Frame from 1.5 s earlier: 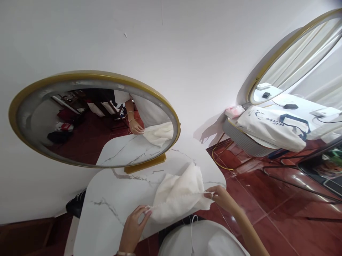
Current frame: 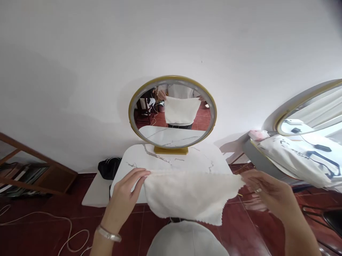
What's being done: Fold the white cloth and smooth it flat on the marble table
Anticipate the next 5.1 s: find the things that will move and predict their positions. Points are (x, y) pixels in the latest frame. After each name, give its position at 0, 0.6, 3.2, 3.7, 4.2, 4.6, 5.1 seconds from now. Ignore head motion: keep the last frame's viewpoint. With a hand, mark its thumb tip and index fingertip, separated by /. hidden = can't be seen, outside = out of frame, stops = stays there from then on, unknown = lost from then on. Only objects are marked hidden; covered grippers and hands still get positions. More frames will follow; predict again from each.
white cloth: (190, 196) (213, 200) (204, 163) (204, 160) (205, 164) (206, 157) (207, 176)
left hand: (144, 179)/(149, 176) (169, 194)/(171, 199) (196, 157)/(195, 152) (195, 154)/(197, 149) (201, 178)/(197, 166) (204, 169)/(199, 158) (205, 190)/(200, 176)
right hand: (249, 182)/(246, 180) (287, 216)/(283, 207) (204, 153)/(204, 147) (206, 150)/(207, 145) (213, 170)/(214, 159) (213, 161)/(215, 151) (218, 183)/(220, 170)

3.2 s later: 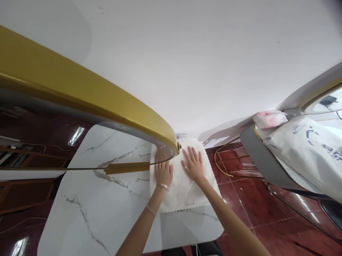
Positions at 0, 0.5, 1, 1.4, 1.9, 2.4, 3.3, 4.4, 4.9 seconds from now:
white cloth: (181, 178) (182, 170) (182, 180) (185, 168) (183, 200) (172, 205) (158, 209) (133, 208) (107, 213)
left hand: (171, 169)/(170, 160) (170, 162)/(173, 153) (175, 203)/(170, 187) (181, 187)/(174, 172) (179, 222)/(173, 205) (148, 194)/(146, 188) (150, 179)/(147, 167) (159, 181)/(158, 167) (134, 184)/(133, 170)
right hand: (183, 161)/(183, 151) (185, 155)/(188, 146) (192, 188)/(195, 172) (195, 172)/(197, 158) (198, 207)/(202, 192) (186, 214)/(188, 199) (169, 222)/(169, 202) (146, 226)/(145, 208) (116, 235)/(115, 214)

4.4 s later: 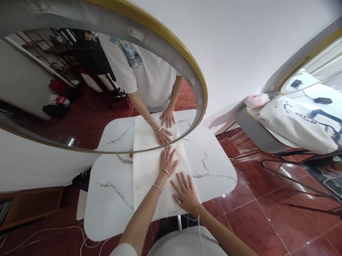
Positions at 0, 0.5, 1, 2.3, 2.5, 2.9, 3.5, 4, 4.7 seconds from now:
white cloth: (160, 183) (137, 192) (121, 200) (123, 187) (126, 180) (121, 181) (125, 194) (118, 182) (136, 198)
left hand: (176, 161)/(174, 149) (155, 167)/(153, 155) (130, 176)/(130, 165) (127, 172)/(123, 161) (127, 165)/(124, 155) (106, 176)/(102, 167) (117, 206)/(110, 192) (107, 196)/(101, 185) (128, 213)/(119, 200)
right hand: (174, 196)/(171, 181) (149, 207)/(146, 190) (134, 188)/(131, 177) (131, 165)/(122, 159) (125, 160)/(124, 152) (116, 160)/(117, 153) (124, 197)/(120, 186) (114, 190)/(110, 183) (131, 227)/(128, 204)

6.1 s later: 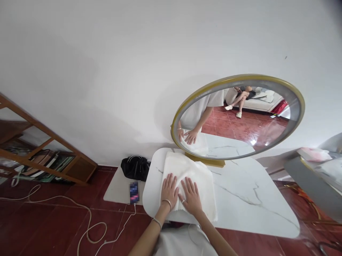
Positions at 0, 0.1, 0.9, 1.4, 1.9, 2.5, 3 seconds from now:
white cloth: (188, 186) (188, 186) (213, 194) (211, 191) (208, 181) (235, 113) (231, 113)
left hand: (176, 187)/(176, 177) (175, 188)/(176, 177) (199, 197)/(198, 186) (201, 171)/(206, 168) (216, 169)/(231, 167) (229, 79)/(234, 74) (231, 90)/(235, 83)
right hand: (180, 194)/(181, 180) (180, 194)/(181, 181) (209, 210)/(209, 195) (205, 212)/(204, 200) unknown

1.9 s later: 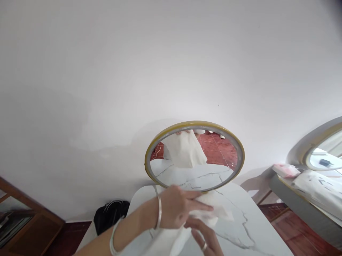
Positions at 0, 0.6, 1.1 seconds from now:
white cloth: (179, 229) (192, 151) (189, 151)
left hand: (187, 211)/(201, 205) (181, 125)/(185, 121) (183, 134)/(185, 129)

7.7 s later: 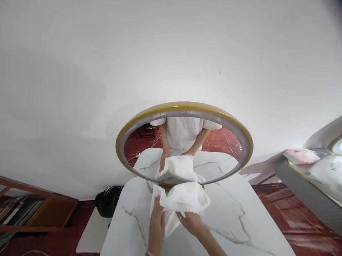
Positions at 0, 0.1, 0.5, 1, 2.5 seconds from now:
white cloth: (179, 203) (180, 207) (184, 226) outside outside
left hand: (162, 209)/(161, 195) (162, 220)/(162, 205) (167, 251)/(171, 238) outside outside
right hand: (177, 210)/(174, 201) (183, 215)/(181, 208) (211, 232)/(199, 218) outside/(209, 250) outside

